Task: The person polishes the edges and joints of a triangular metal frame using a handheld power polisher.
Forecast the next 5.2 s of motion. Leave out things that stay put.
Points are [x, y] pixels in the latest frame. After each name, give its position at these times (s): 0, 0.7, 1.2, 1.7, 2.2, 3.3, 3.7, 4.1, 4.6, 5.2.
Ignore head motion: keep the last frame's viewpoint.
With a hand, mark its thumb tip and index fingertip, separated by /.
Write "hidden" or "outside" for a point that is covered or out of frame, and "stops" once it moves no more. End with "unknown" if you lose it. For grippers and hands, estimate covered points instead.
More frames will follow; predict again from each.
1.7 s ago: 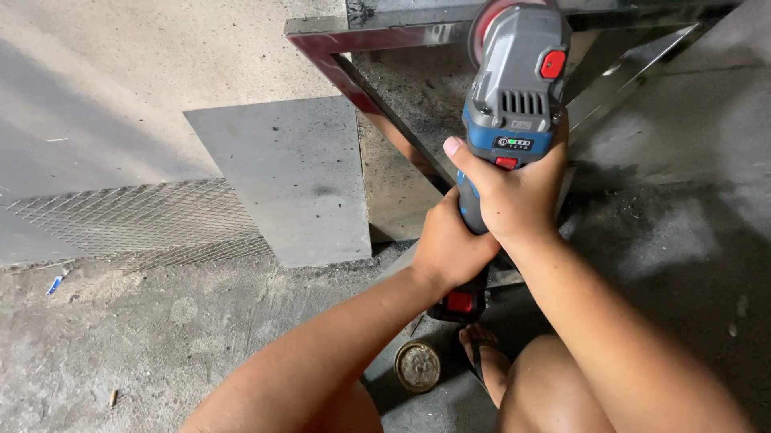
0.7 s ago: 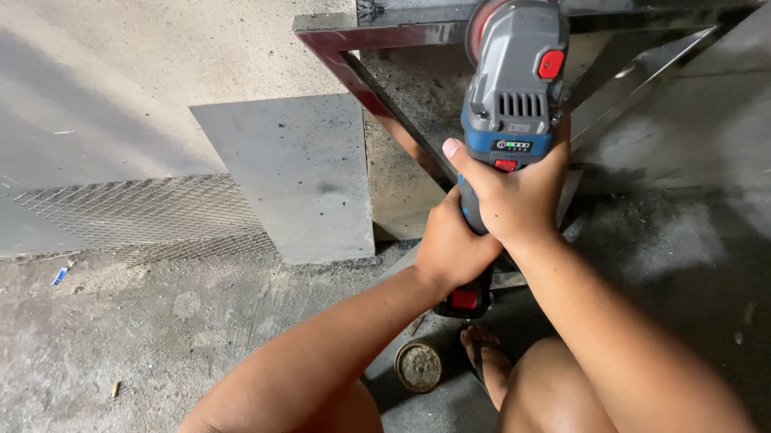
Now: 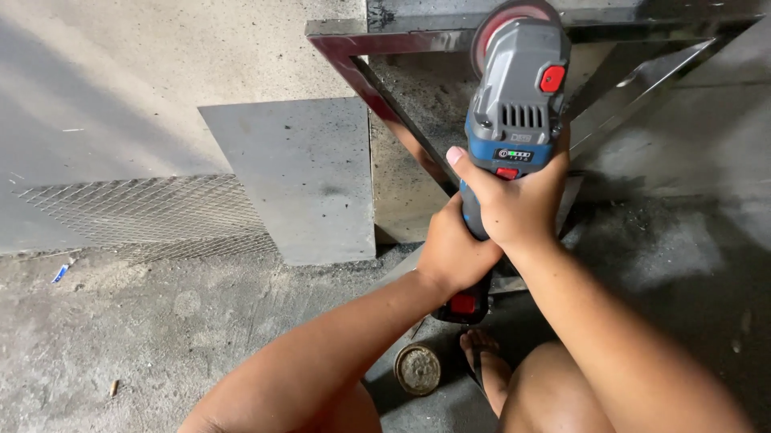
blue and gray cordless polisher: [510, 160] [499, 160] [485, 161] [477, 155] [480, 161] [498, 165] [479, 169] [469, 171] [482, 176] [470, 179]
left hand: [518, 225]/[483, 203] [518, 221]/[481, 207] [513, 218]/[480, 208] [502, 231]/[485, 207] [500, 236]/[479, 215] [499, 241]/[477, 214] [506, 226]/[476, 217] [505, 225]/[475, 217] [509, 227]/[476, 219] [517, 230]/[482, 219]
right hand: [450, 152]/[516, 109] [442, 151]/[514, 103] [429, 161]/[492, 102] [435, 159]/[479, 99] [435, 161]/[488, 103] [450, 161]/[498, 108] [424, 163]/[489, 114] [413, 169]/[474, 109] [432, 169]/[496, 116] [424, 173]/[479, 118]

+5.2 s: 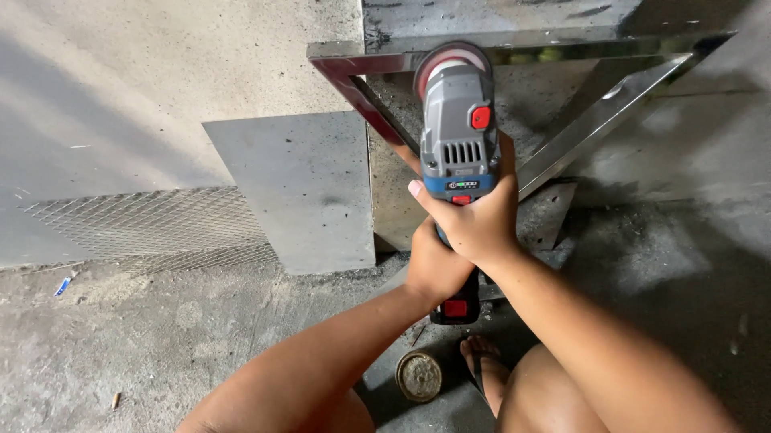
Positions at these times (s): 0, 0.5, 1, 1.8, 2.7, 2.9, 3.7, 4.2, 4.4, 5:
blue and gray cordless polisher: [461, 189] [491, 183] [492, 175] [480, 166] [466, 170] [455, 172] [482, 177] [488, 183] [486, 183] [477, 183]
left hand: [507, 237]/[475, 227] [507, 242]/[474, 231] [505, 237]/[472, 226] [504, 228]/[472, 217] [482, 237]/[467, 214] [479, 233]/[464, 211] [491, 244]/[475, 221] [491, 251]/[471, 230] [491, 250]/[472, 229] [486, 246]/[470, 225]
right hand: [417, 184]/[467, 132] [443, 174]/[505, 129] [437, 167]/[503, 125] [423, 160]/[496, 112] [421, 171]/[474, 114] [410, 173]/[458, 115] [436, 173]/[488, 121] [443, 177]/[502, 127] [440, 176]/[498, 128] [434, 179]/[485, 129]

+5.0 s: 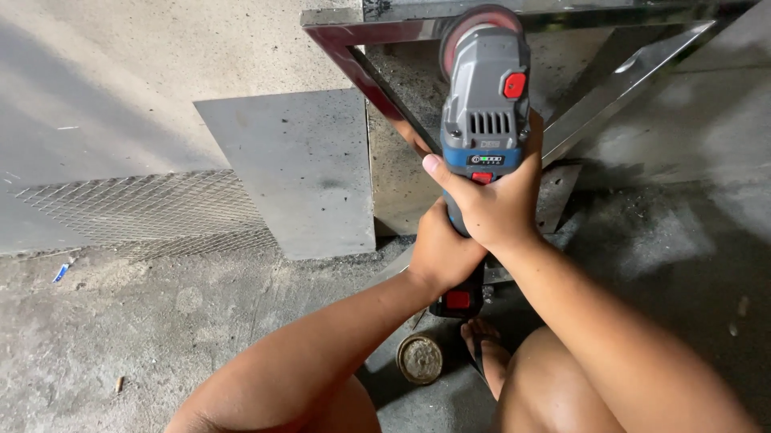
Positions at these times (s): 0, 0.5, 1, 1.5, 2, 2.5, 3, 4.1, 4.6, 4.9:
blue and gray cordless polisher: [483, 165] [469, 164] [491, 169] [461, 161] [485, 159] [486, 157] [482, 154] [496, 155] [510, 154] [491, 151]
right hand: [438, 161]/[493, 105] [423, 166]/[475, 102] [446, 162]/[504, 111] [413, 165]/[459, 98] [440, 156]/[497, 95] [440, 155]/[497, 98] [434, 153]/[497, 88] [448, 152]/[504, 95] [461, 149]/[518, 103] [441, 149]/[499, 92]

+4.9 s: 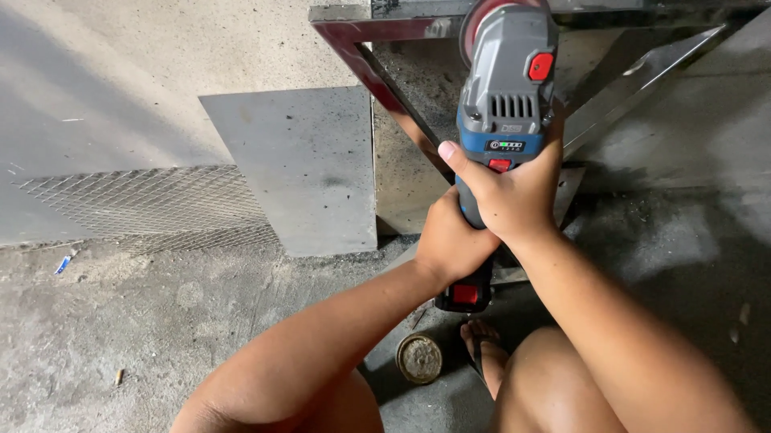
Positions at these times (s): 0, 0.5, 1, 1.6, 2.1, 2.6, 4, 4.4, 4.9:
blue and gray cordless polisher: [502, 150] [493, 144] [488, 146] [505, 147] [458, 150] [484, 154] [460, 160] [485, 163] [470, 161]
left hand: [504, 226]/[485, 204] [500, 220]/[484, 195] [498, 220]/[482, 194] [500, 226]/[482, 199] [485, 212]/[470, 191] [492, 225]/[478, 200] [492, 224]/[477, 205] [497, 233]/[481, 213] [494, 227]/[478, 207]
right hand: [453, 147]/[514, 91] [443, 143]/[507, 80] [441, 147]/[506, 83] [456, 143]/[516, 89] [413, 154]/[467, 83] [438, 151]/[501, 93] [416, 162]/[467, 95] [442, 163]/[494, 108] [429, 165]/[479, 102]

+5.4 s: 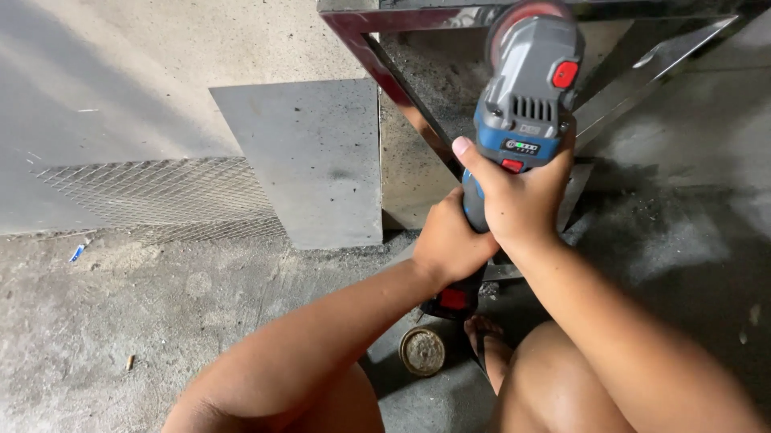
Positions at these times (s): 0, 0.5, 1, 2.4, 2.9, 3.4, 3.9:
blue and gray cordless polisher: [516, 152] [544, 138] [541, 160] [526, 140] [527, 133] stops
left hand: [503, 233]/[481, 207] [510, 223]/[478, 186] [544, 236]/[505, 207] [523, 216]/[501, 183] [516, 214]/[497, 183] stops
right hand: [469, 146]/[527, 105] [492, 128]/[545, 93] [488, 155]/[558, 120] [482, 127]/[591, 41] [481, 126]/[588, 37] [478, 131]/[586, 49] [474, 128]/[576, 36]

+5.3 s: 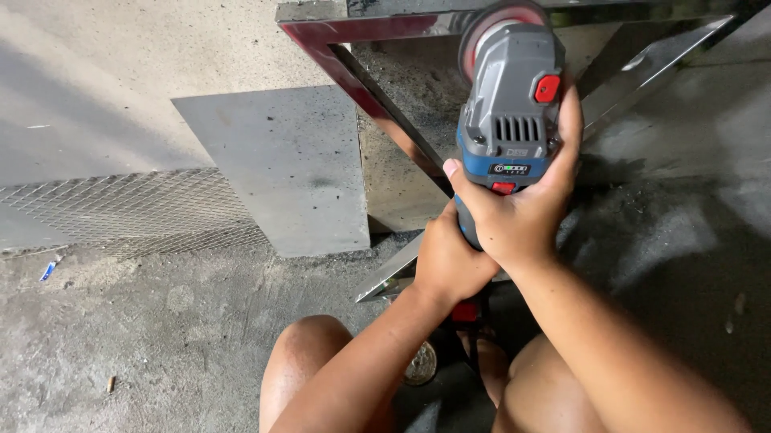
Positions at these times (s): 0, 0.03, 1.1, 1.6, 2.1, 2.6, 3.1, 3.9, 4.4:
blue and gray cordless polisher: [506, 173] [506, 173] [505, 172] [473, 172] [441, 173] [453, 173] [477, 174] [483, 171] [511, 169]
left hand: [503, 246]/[482, 214] [502, 247]/[482, 214] [504, 245]/[482, 214] [488, 239]/[465, 208] [469, 235]/[449, 208] [474, 237]/[452, 209] [485, 243]/[462, 210] [481, 247]/[462, 214] [497, 246]/[468, 215]
right hand: [458, 168]/[561, 86] [459, 168]/[562, 86] [458, 166]/[561, 85] [427, 166]/[517, 76] [397, 170]/[475, 78] [407, 170]/[488, 80] [431, 166]/[524, 87] [436, 167]/[546, 94] [433, 164]/[475, 135]

